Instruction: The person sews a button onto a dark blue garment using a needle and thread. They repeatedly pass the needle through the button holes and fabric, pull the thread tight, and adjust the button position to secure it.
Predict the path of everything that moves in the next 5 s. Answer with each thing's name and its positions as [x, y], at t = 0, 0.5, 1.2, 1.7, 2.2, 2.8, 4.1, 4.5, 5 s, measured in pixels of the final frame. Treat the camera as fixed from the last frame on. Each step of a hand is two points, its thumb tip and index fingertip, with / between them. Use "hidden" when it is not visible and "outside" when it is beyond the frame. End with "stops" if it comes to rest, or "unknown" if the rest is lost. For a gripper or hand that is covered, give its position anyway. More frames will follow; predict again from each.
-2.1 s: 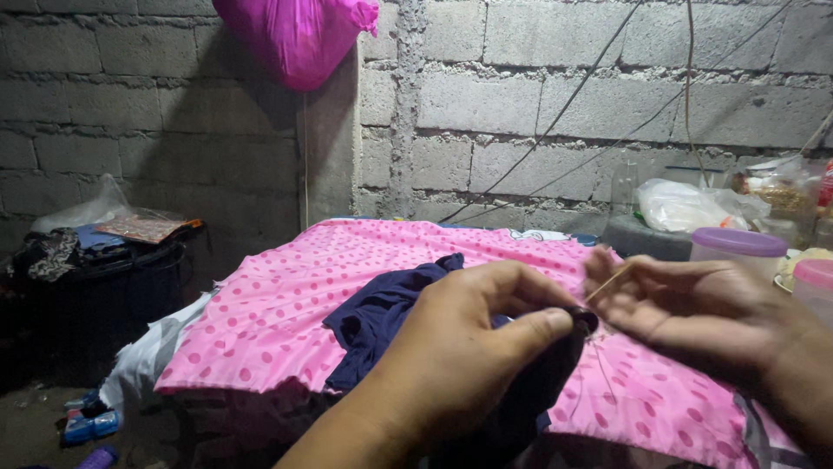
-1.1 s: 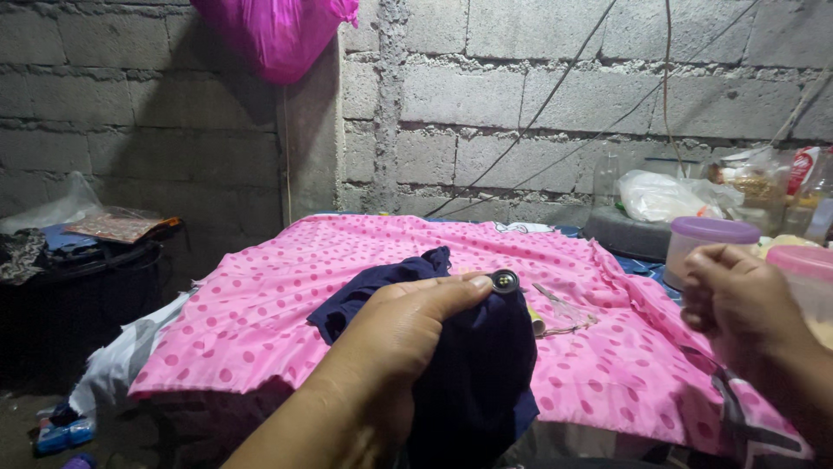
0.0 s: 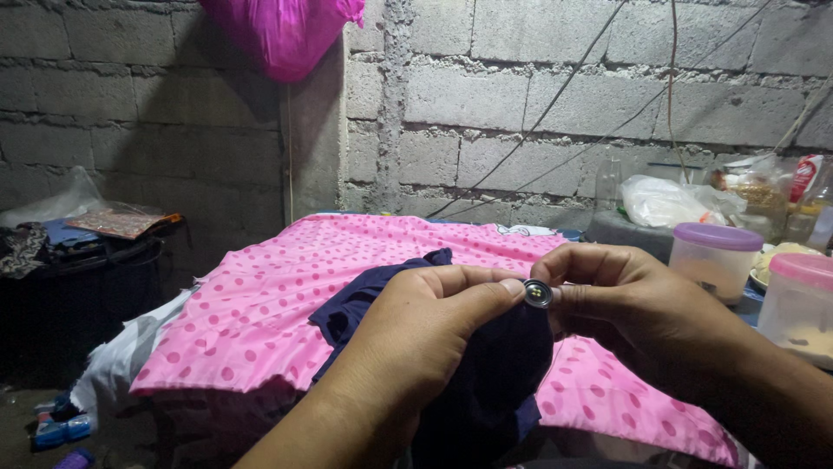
dark blue garment: [475, 358] [476, 359] [476, 360] [480, 363] [481, 362] [480, 360] [482, 362] [482, 359] [493, 355]
black four-hole button: [536, 293] [537, 293] [540, 293] [550, 298] [551, 300] [546, 296] [554, 295] [551, 297] [561, 292]
left hand: [510, 290]/[527, 299] [515, 289]/[530, 300] [515, 290]/[530, 303] [526, 289]/[541, 303] [530, 292]/[545, 312] [526, 289]/[540, 301] [528, 286]/[545, 305] [524, 289]/[540, 309] [537, 284]/[548, 298]

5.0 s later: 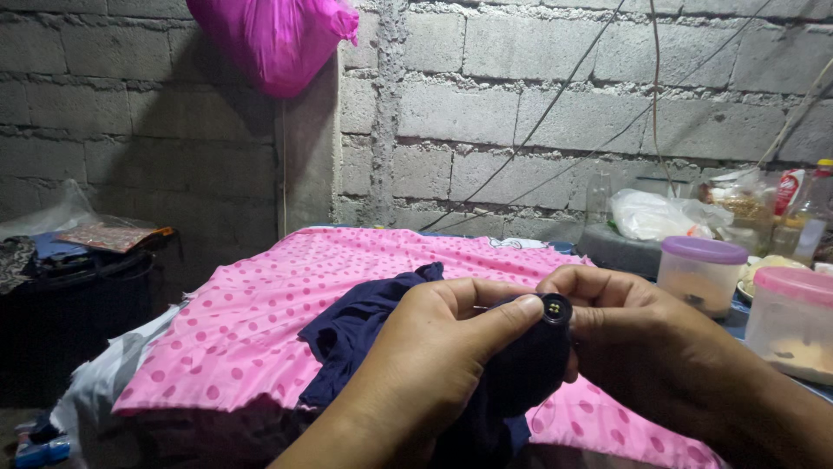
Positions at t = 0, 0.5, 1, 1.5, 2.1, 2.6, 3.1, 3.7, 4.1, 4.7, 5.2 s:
dark blue garment: [488, 371] [486, 374] [473, 378] [462, 386] [463, 385] [468, 389] stops
black four-hole button: [554, 309] [553, 305] [533, 304] [522, 337] [517, 315] [520, 322] [524, 323] [526, 319] stops
sewing needle with yellow thread: hidden [569, 319] [552, 316] [564, 313] [538, 314] [551, 276] [538, 299] [541, 299] stops
left hand: [531, 301]/[542, 314] [531, 296]/[547, 317] [504, 301]/[517, 311] [519, 353]/[524, 345] [505, 350]/[489, 325] [502, 349]/[495, 327] [515, 351]/[499, 326] [520, 349]/[503, 318] [518, 341]/[510, 317] [521, 337]/[512, 312] [515, 332]/[513, 315]
right hand: [564, 313]/[546, 308] [568, 318]/[548, 312] [565, 319]/[546, 307] [583, 317]/[558, 312] [565, 308]/[540, 303] [577, 271]/[558, 268] [567, 280]/[546, 286] [556, 283]/[542, 296] [555, 276]/[536, 294] [558, 273]/[543, 293] [556, 286]/[542, 298]

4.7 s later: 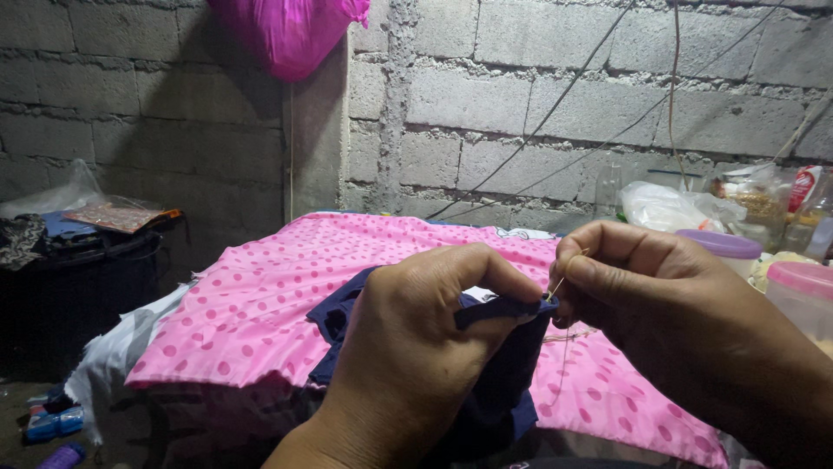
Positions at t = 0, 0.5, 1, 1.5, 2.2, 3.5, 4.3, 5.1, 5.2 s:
sewing needle with yellow thread: [558, 283] [560, 284] [564, 277] [562, 284] [563, 286] [571, 321] hidden [581, 321] [581, 318]
left hand: [539, 320]/[531, 295] [533, 316]/[531, 299] [537, 308]/[537, 285] [541, 307]/[538, 284] [543, 312]/[539, 285] [524, 311]/[535, 343] [529, 304]/[544, 336] [539, 301]/[557, 332] [534, 305]/[552, 335]
right hand: [575, 260]/[558, 281] [572, 273]/[557, 286] [583, 257]/[570, 274] [580, 264]/[567, 274] [574, 268]/[561, 286] [566, 318]/[541, 312] [569, 318]/[545, 311] [573, 317]/[554, 312] [576, 318]/[559, 313]

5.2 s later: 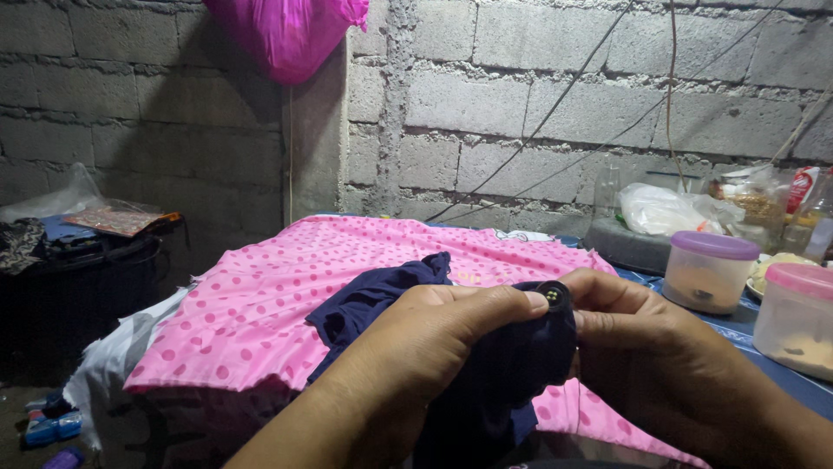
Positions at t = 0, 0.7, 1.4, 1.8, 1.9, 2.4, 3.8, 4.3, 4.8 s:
dark blue garment: [479, 365] [479, 362] [480, 366] [480, 366] [477, 363] [481, 363] [486, 376] [471, 366] [469, 379]
sewing needle with yellow thread: [577, 320] [577, 303] [571, 311] [568, 304] [567, 301] [572, 311] [543, 300] [587, 273] [560, 274]
left hand: [529, 307]/[547, 337] [527, 304]/[541, 341] [533, 304]/[544, 344] [528, 302]/[555, 340] [526, 299]/[557, 336] [529, 311]/[542, 352] [525, 301]/[510, 302] [502, 273]/[490, 280] [517, 332]/[487, 296]
right hand: [572, 320]/[555, 315] [582, 314]/[560, 309] [576, 312]/[560, 311] [576, 301]/[561, 308] [573, 298]/[558, 306] [571, 314]/[552, 322] [572, 295]/[546, 279] [606, 276]/[583, 280] [578, 270]/[570, 279]

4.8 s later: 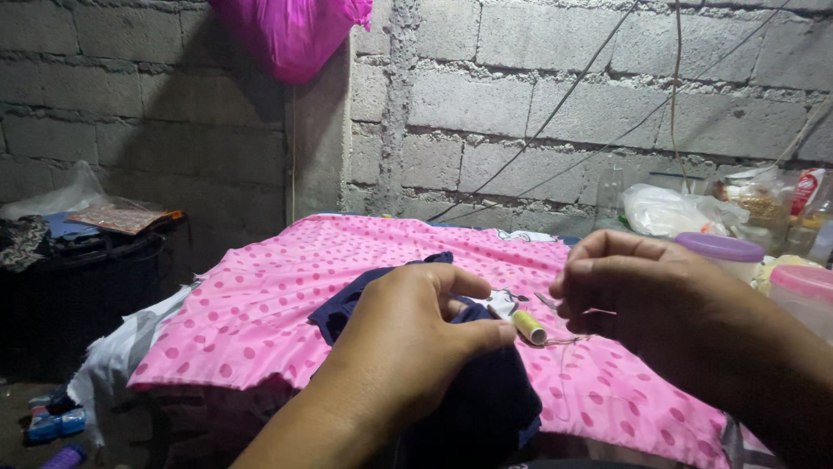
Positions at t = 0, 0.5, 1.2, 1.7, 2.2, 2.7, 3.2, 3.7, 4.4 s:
dark blue garment: [471, 378] [457, 364] [456, 367] [455, 368] [468, 376] [471, 383] [473, 381] [476, 376] [482, 370]
black four-hole button: hidden [485, 302] [485, 321] [498, 315] hidden hidden hidden [550, 315] [562, 311]
sewing needle with yellow thread: [562, 274] [657, 206] [785, 180] [695, 223] [563, 265] [566, 287] [561, 299] [564, 313] [577, 320]
left hand: [520, 332]/[489, 296] [479, 311]/[483, 301] [473, 327]/[477, 330] [486, 319]/[481, 325] [510, 322]/[513, 303] [514, 328]/[515, 307] [519, 328]/[518, 304] [534, 315]/[544, 301] [540, 306]/[546, 332]
right hand: [581, 270]/[573, 279] [670, 206]/[690, 223] [800, 183]/[822, 195] [706, 224]/[702, 223] [588, 275]/[574, 267] [591, 295]/[576, 283] [579, 309]/[570, 297] [559, 324]/[557, 311] [574, 319]/[547, 306]

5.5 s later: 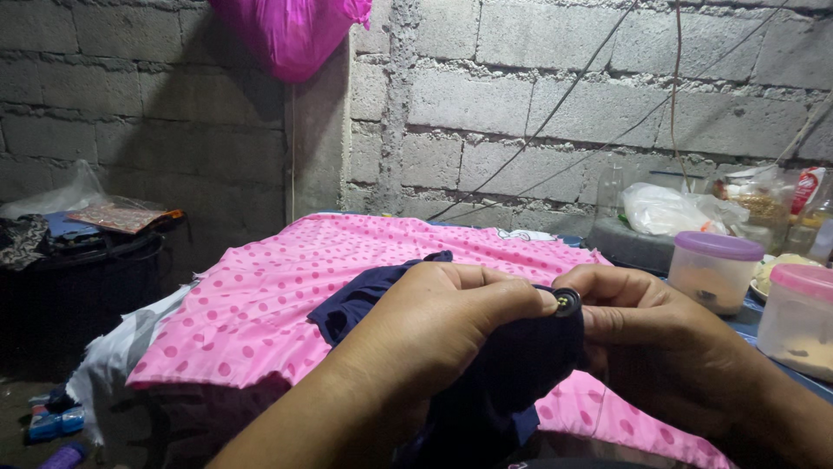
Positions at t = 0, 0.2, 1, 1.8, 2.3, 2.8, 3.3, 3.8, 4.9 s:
dark blue garment: [488, 365] [491, 365] [482, 364] [485, 366] [450, 360] [449, 356] [467, 361] [472, 358] [472, 365]
black four-hole button: [565, 302] [569, 298] [555, 291] [486, 280] [456, 275] [435, 259] [494, 257] [518, 259] [515, 267]
sewing needle with yellow thread: [582, 313] hidden hidden [525, 292] [745, 118] [766, 147] [576, 241] [534, 268] [537, 273]
left hand: [548, 301]/[550, 319] [550, 299]/[554, 318] [534, 293]/[546, 322] [519, 292]/[530, 314] [446, 275]/[435, 280] [421, 259]/[413, 262] [475, 263]/[490, 290] [501, 262]/[524, 275] [505, 269]/[512, 268]
right hand: [583, 311]/[556, 307] [582, 308]/[556, 305] [566, 311]/[543, 312] [531, 297]/[530, 287] [763, 96]/[765, 123] [752, 147]/[750, 136] [588, 244]/[573, 239] [548, 276]/[555, 280] [549, 282]/[556, 287]

